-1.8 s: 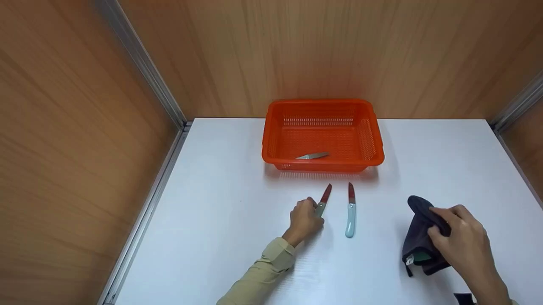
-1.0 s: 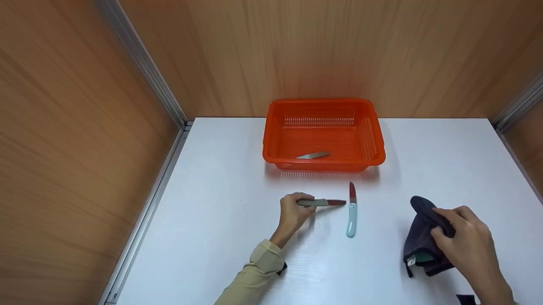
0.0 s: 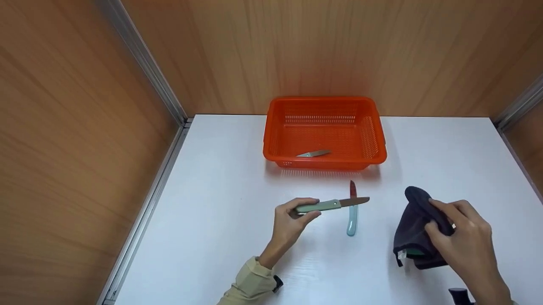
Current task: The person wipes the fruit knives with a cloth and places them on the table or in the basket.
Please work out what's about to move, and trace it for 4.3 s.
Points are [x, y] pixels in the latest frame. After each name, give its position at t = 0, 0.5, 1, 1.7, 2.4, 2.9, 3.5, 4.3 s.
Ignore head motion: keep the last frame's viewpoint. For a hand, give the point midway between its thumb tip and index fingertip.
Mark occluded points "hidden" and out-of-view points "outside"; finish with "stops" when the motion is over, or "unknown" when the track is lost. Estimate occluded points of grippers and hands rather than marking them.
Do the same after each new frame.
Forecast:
green-handled fruit knife: [332, 204] [337, 210] [340, 212] [340, 216] stops
dark navy cloth: [418, 229] [406, 228] [381, 229] [380, 223] [395, 229] [385, 230] [379, 223] [382, 230]
left hand: [315, 208] [319, 213] [323, 217] [322, 221] [319, 219] [322, 220] [324, 224] [318, 225]
right hand: [430, 212] [415, 210] [382, 215] [368, 222] [395, 212] [388, 215] [359, 230] [376, 223]

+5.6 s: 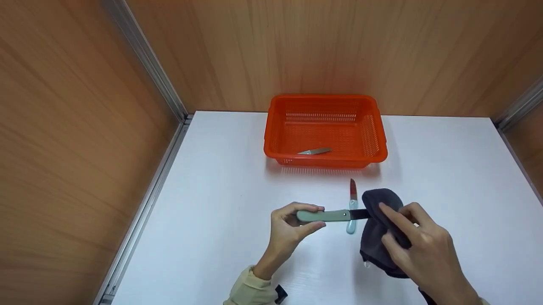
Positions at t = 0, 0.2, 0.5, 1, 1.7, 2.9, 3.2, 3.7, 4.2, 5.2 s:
dark navy cloth: [382, 231] [381, 227] [380, 225] [381, 230] [387, 236] [382, 235] [380, 229] [379, 228] [380, 232] [391, 241]
left hand: [318, 217] [319, 218] [320, 220] [316, 222] [313, 222] [315, 222] [317, 222] [316, 222] [314, 222] [306, 219]
right hand: [381, 220] [370, 225] [362, 230] [370, 229] [384, 224] [379, 225] [366, 229] [362, 230] [371, 227] [388, 226]

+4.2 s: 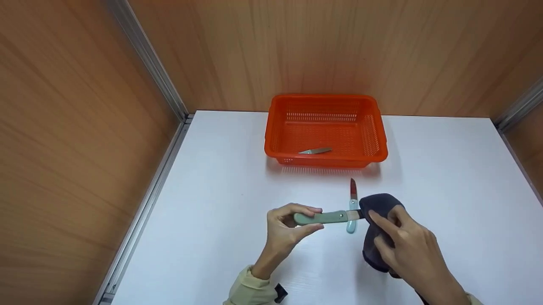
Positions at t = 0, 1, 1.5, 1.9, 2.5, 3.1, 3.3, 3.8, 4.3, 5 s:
dark navy cloth: [380, 230] [392, 240] [391, 242] [391, 241] [391, 239] [393, 232] [381, 234] [379, 227] [379, 233] [385, 242]
left hand: [314, 220] [306, 217] [303, 212] [306, 210] [311, 215] [315, 216] [318, 218] [319, 221] [316, 222] [310, 220]
right hand: [371, 226] [388, 225] [388, 226] [388, 226] [392, 223] [395, 215] [382, 219] [356, 227] [358, 229] [375, 226]

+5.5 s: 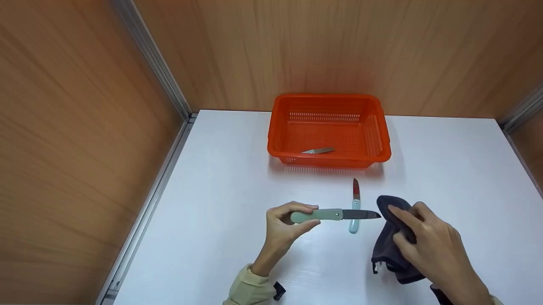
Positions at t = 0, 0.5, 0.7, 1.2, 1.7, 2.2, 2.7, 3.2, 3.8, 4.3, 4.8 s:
dark navy cloth: [394, 238] [390, 237] [383, 238] [376, 230] [373, 236] [379, 242] [384, 240] [377, 238] [372, 230] [368, 235] [373, 239]
right hand: [391, 222] [388, 222] [380, 223] [354, 231] [360, 229] [373, 226] [382, 223] [376, 221] [355, 226] [357, 226] [365, 225]

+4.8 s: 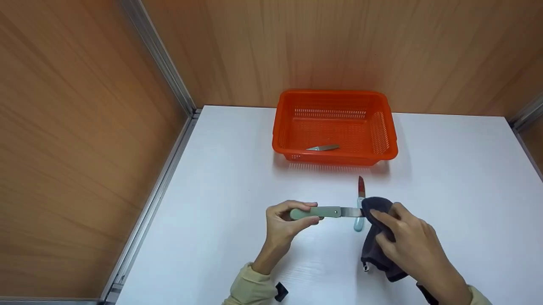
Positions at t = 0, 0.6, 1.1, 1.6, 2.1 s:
right hand: [372, 224] [386, 221] [383, 218] [363, 221] unknown

